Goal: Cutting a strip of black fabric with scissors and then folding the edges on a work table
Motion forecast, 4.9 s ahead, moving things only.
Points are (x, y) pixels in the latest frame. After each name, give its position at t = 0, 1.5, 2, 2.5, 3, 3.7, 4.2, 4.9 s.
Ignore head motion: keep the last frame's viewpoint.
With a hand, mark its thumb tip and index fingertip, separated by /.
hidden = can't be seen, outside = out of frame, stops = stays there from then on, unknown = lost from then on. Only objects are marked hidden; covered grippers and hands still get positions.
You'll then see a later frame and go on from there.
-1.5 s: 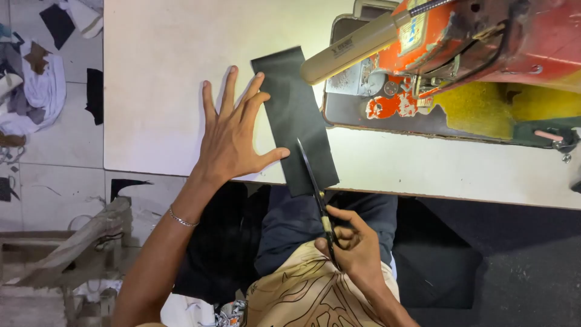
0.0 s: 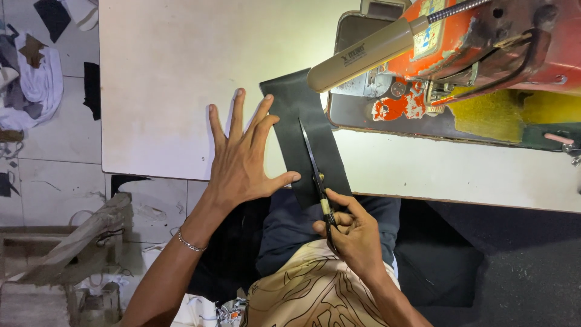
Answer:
black tailor's scissors: (321, 186) (310, 144) (312, 143) (359, 224) (430, 224) (397, 218) (392, 204) (390, 208)
long black fabric strip: (292, 141) (288, 133) (289, 133) (262, 93) (273, 103) (274, 69) (267, 54) (299, 8)
black fabric offcut: (321, 141) (321, 141) (321, 141) (313, 175) (308, 263) stops
left hand: (301, 178)/(276, 122) (303, 175)/(278, 117) (304, 174)/(278, 117) (240, 77)/(229, 49) (280, 172)/(274, 172) (263, 24)/(264, 31) (269, 88)/(258, 56) (285, 25)/outside
right hand: (318, 224)/(323, 192) (299, 177)/(312, 152) (306, 177)/(315, 149) (396, 266)/(373, 241) (431, 256)/(431, 225) (390, 250)/(400, 224) (382, 233)/(394, 206) (379, 237)/(391, 211)

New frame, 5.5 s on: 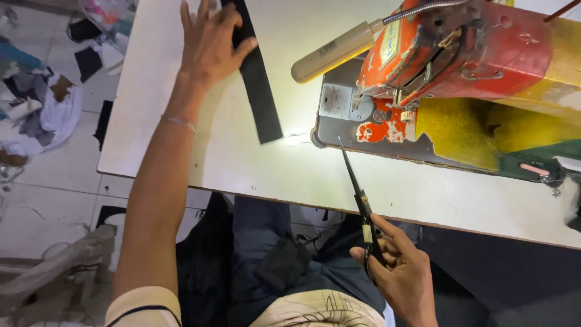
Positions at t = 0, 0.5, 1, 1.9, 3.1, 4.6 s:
black tailor's scissors: (363, 209) (355, 236) (330, 247) (316, 228) (306, 231) (303, 219)
long black fabric strip: (247, 50) (251, 68) (259, 74) (269, 97) (268, 108) (282, 115)
left hand: (255, 42)/(237, 31) (289, 147)/(274, 115) (284, 162)/(275, 127) (291, 183)/(288, 150) (281, 192)/(281, 174) (283, 170)/(279, 153)
right hand: (355, 252)/(372, 213) (356, 270)/(359, 245) (353, 279)/(319, 262) (362, 258)/(301, 249) (338, 257)/(293, 252) (334, 244)/(285, 242)

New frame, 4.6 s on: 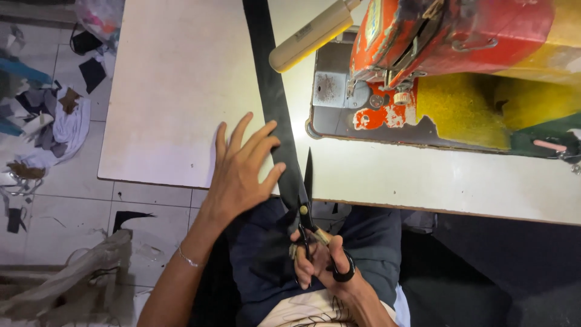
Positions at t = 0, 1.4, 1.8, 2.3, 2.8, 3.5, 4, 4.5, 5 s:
black tailor's scissors: (306, 214) (311, 216) (307, 217) (307, 206) (307, 204) (309, 200) (308, 201) (309, 199) (318, 201)
long black fabric strip: (276, 109) (289, 166) (284, 171) (293, 172) (291, 165) (294, 164) (293, 169) (298, 173) (302, 169)
left hand: (281, 166)/(276, 149) (288, 158)/(280, 128) (285, 164)/(275, 130) (294, 185)/(286, 148) (293, 198)/(288, 160) (290, 219)/(299, 191) (289, 163)/(283, 144) (295, 182)/(287, 162) (298, 185)/(293, 165)
right hand: (338, 238)/(289, 238) (337, 237)/(295, 241) (337, 239)/(291, 244) (338, 232)/(288, 231) (338, 228)/(287, 229) (338, 215)/(292, 223) (339, 222)/(287, 224) (344, 222)/(290, 222) (330, 226)/(305, 228)

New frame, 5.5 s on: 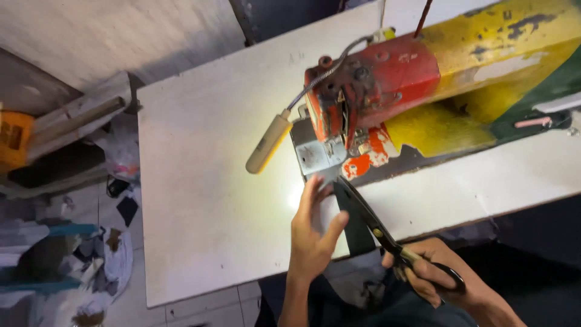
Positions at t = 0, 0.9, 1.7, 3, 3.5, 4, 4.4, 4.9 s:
black tailor's scissors: (383, 236) (442, 124) (449, 122) stops
long black fabric strip: (356, 223) (331, 230) (321, 230) (256, 151) (227, 162) (216, 168) stops
long black fabric strip: hidden hidden hidden (365, 128) (370, 138) (399, 156) (361, 202) (359, 201)
left hand: (344, 212)/(316, 176) (334, 224)/(328, 207) (323, 227)/(328, 216) (219, 187)/(190, 191) (235, 168)/(216, 160) (337, 199)/(330, 196) (245, 230)/(258, 231) (263, 210)/(261, 201)
right hand: (412, 258)/(385, 267) (453, 161)/(452, 144) (354, 124)/(349, 121) (430, 130)/(430, 125) (394, 177)/(403, 163) (497, 155)/(510, 158) (487, 175)/(495, 165) (410, 202)/(417, 190)

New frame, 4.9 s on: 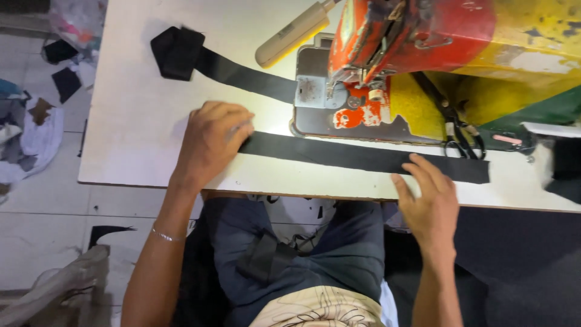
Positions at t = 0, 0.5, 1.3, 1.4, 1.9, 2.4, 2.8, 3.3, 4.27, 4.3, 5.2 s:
long black fabric strip: (350, 156) (399, 168) (418, 170) (427, 165) (399, 164) (410, 173) (392, 164) stops
left hand: (251, 129)/(252, 120) (296, 162)/(296, 150) (289, 157)/(292, 147) (297, 156)/(300, 143) (291, 157)/(295, 150) (296, 157)/(297, 151) (304, 155)/(300, 154) (295, 152)/(296, 151) (273, 152)/(283, 162) stops
right hand: (393, 175)/(404, 166) (302, 162)/(307, 136) (313, 156)/(308, 141) (313, 157)/(314, 141) (315, 157)/(316, 151) (344, 171)/(362, 152) (430, 153)/(463, 143) (313, 156)/(313, 144) (341, 163)/(332, 162) stops

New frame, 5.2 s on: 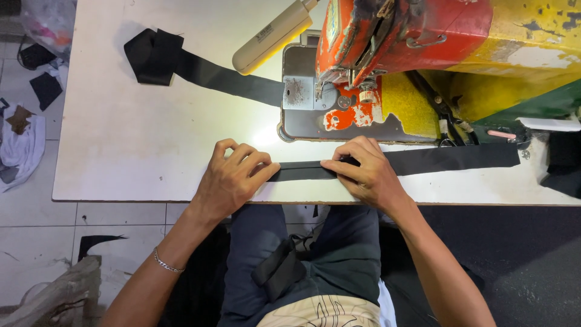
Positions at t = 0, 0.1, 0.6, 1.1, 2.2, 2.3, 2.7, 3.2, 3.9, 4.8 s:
long black fabric strip: (390, 163) (390, 163) (390, 171) (386, 176) (391, 181) (391, 182) (391, 180) (390, 184) (387, 187) (391, 194)
left hand: (265, 157)/(271, 169) (266, 158)/(272, 169) (276, 173)/(270, 184) (292, 206)/(277, 177) (281, 190)/(276, 192) (282, 191)/(276, 191) (278, 189)/(275, 191) (278, 187)/(280, 191) (273, 211)/(281, 191) (279, 199)/(280, 190)
right hand: (335, 165)/(325, 166) (334, 165)/(324, 167) (328, 172)/(320, 170) (308, 206)/(326, 175) (326, 187)/(333, 193) (327, 188)/(332, 191) (329, 186)/(331, 191) (332, 190)/(321, 189) (328, 202)/(319, 189) (327, 204)/(321, 189)

